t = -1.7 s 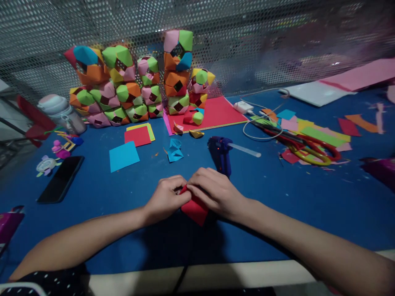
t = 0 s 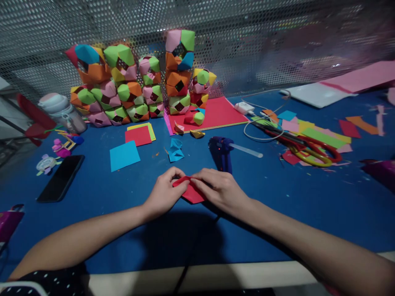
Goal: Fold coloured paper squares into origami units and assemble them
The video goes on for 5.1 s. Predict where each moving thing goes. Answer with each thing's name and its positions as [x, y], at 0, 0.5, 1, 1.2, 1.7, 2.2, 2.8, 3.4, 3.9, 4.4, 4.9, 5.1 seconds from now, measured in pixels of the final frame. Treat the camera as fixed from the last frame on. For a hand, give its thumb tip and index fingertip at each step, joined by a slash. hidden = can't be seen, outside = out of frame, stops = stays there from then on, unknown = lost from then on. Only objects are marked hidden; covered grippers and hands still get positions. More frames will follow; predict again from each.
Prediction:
red folded paper origami unit: [191, 190] [189, 178] [188, 185] [186, 186] [187, 189] [192, 189] [191, 187] [191, 189] [190, 188] [187, 186] stops
left hand: [188, 181]/[186, 184] [184, 177]/[179, 178] [189, 181]/[185, 180] [191, 182]/[185, 181] [191, 182]/[185, 182] [193, 182]/[191, 179] [192, 181]/[189, 180] [192, 181]/[190, 187] [191, 179]/[190, 182] [189, 180]/[187, 180] stops
right hand: [194, 181]/[189, 184] [194, 177]/[194, 173] [195, 178]/[192, 177] [194, 181]/[189, 180] [192, 179]/[187, 179] [196, 176]/[191, 180] [195, 177]/[191, 180] [194, 177]/[192, 180] [194, 179]/[191, 180] [193, 180]/[189, 183] [193, 179]/[192, 181] [195, 177]/[193, 181]

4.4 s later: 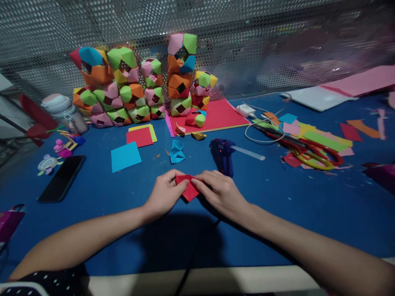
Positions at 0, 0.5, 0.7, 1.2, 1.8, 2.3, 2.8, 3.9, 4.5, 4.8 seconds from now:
left hand: [191, 181]/[189, 182] [189, 180]/[188, 179] [189, 180]/[188, 180] [188, 182]/[188, 181] [186, 181]/[193, 179] [181, 179]/[184, 177] [186, 182]/[188, 182] [187, 179]/[189, 177] [185, 178]/[190, 176] [183, 177]/[183, 177]
right hand: [194, 182]/[190, 184] [195, 181]/[193, 182] [196, 179]/[195, 183] [195, 178]/[194, 184] [195, 183]/[195, 186] [192, 183]/[195, 189] [195, 183]/[200, 192] [193, 183]/[193, 187] [195, 180]/[195, 185] [197, 177]/[195, 181]

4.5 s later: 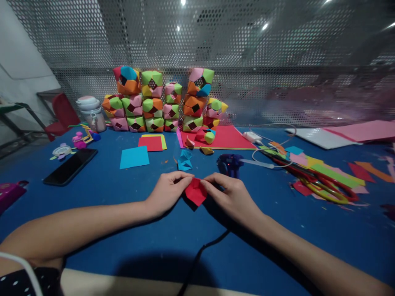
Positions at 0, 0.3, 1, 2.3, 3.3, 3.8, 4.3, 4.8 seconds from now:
red folded paper origami unit: [196, 192] [194, 186] [197, 195] [193, 193] [168, 161] [164, 159] [166, 161] [174, 171]
left hand: [192, 178]/[198, 179] [190, 177]/[191, 179] [197, 189]/[191, 186] [197, 184]/[195, 188] [170, 158]/[172, 158] [164, 159]/[168, 158] [164, 160]/[170, 160] [178, 166]/[181, 169]
right hand: [203, 183]/[201, 188] [206, 178]/[202, 184] [202, 184]/[198, 190] [201, 187]/[205, 201] [206, 181]/[201, 182] [189, 162]/[183, 157] [187, 162]/[187, 164] [185, 164]/[188, 167]

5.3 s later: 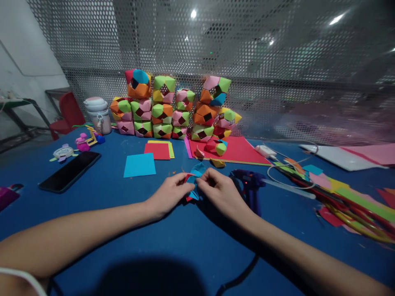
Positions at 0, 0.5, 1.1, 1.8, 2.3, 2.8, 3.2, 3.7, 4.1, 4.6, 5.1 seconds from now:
red folded paper origami unit: [187, 187] [184, 183] [187, 182] [185, 191] [193, 196] [189, 184] [185, 184] [181, 182] [184, 187] [187, 183] [189, 178]
left hand: [195, 185]/[201, 182] [187, 181]/[191, 178] [188, 188]/[188, 188] [185, 182]/[182, 180] [190, 176]/[192, 188] [193, 186]/[193, 185] [193, 183]/[193, 181] [189, 178]/[188, 176] [193, 182]/[194, 182] [195, 179]/[196, 180] [189, 186]/[195, 188]
right hand: [198, 180]/[205, 186] [192, 186]/[195, 183] [191, 187]/[192, 186] [192, 185]/[194, 179] [196, 183]/[195, 176] [196, 184]/[195, 187] [194, 182]/[197, 190] [195, 178]/[198, 187] [195, 180]/[193, 180] [202, 173]/[203, 176] [201, 176]/[199, 178]

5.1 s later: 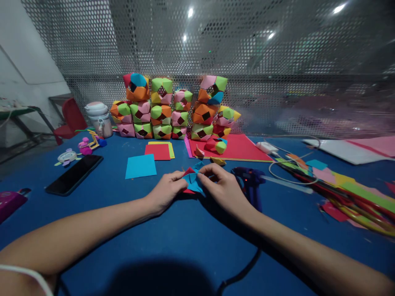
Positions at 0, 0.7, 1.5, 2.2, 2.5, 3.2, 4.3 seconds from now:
red folded paper origami unit: [188, 178] [187, 179] [189, 183] [191, 188] [184, 181] [188, 193] [188, 183]
blue folded paper origami unit: [194, 183] [204, 167] [195, 173] [195, 174] [203, 167] [191, 186] [205, 167]
left hand: [189, 185]/[194, 187] [188, 176]/[191, 173] [190, 178]/[185, 168] [190, 184]/[194, 173] [184, 179]/[188, 168] [194, 183]/[194, 176] [186, 179]/[194, 176]
right hand: [200, 175]/[199, 177] [213, 160]/[216, 163] [200, 175]/[200, 177] [201, 174]/[201, 179] [213, 161]/[212, 165] [197, 178]/[198, 184] [216, 159]/[216, 162]

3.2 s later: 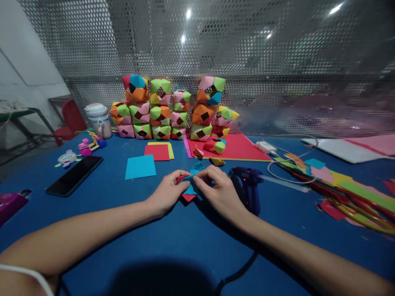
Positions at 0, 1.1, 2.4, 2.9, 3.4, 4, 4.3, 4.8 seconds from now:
red folded paper origami unit: [187, 193] [188, 184] [182, 186] [184, 187] [187, 183] [187, 185] [186, 188] [191, 187]
blue folded paper origami unit: [190, 186] [204, 167] [186, 174] [189, 175] [194, 173] [193, 174] stops
left hand: [193, 183]/[193, 176] [185, 179]/[193, 176] [184, 176]/[186, 173] [182, 176]/[190, 172] [187, 170]/[190, 175] [189, 185]/[190, 176] stops
right hand: [196, 178]/[197, 184] [214, 160]/[214, 162] [192, 182]/[196, 186] [195, 183]/[197, 187] [198, 178]/[200, 182] [197, 179]/[201, 186] [195, 179]/[198, 182] [196, 182]/[198, 185]

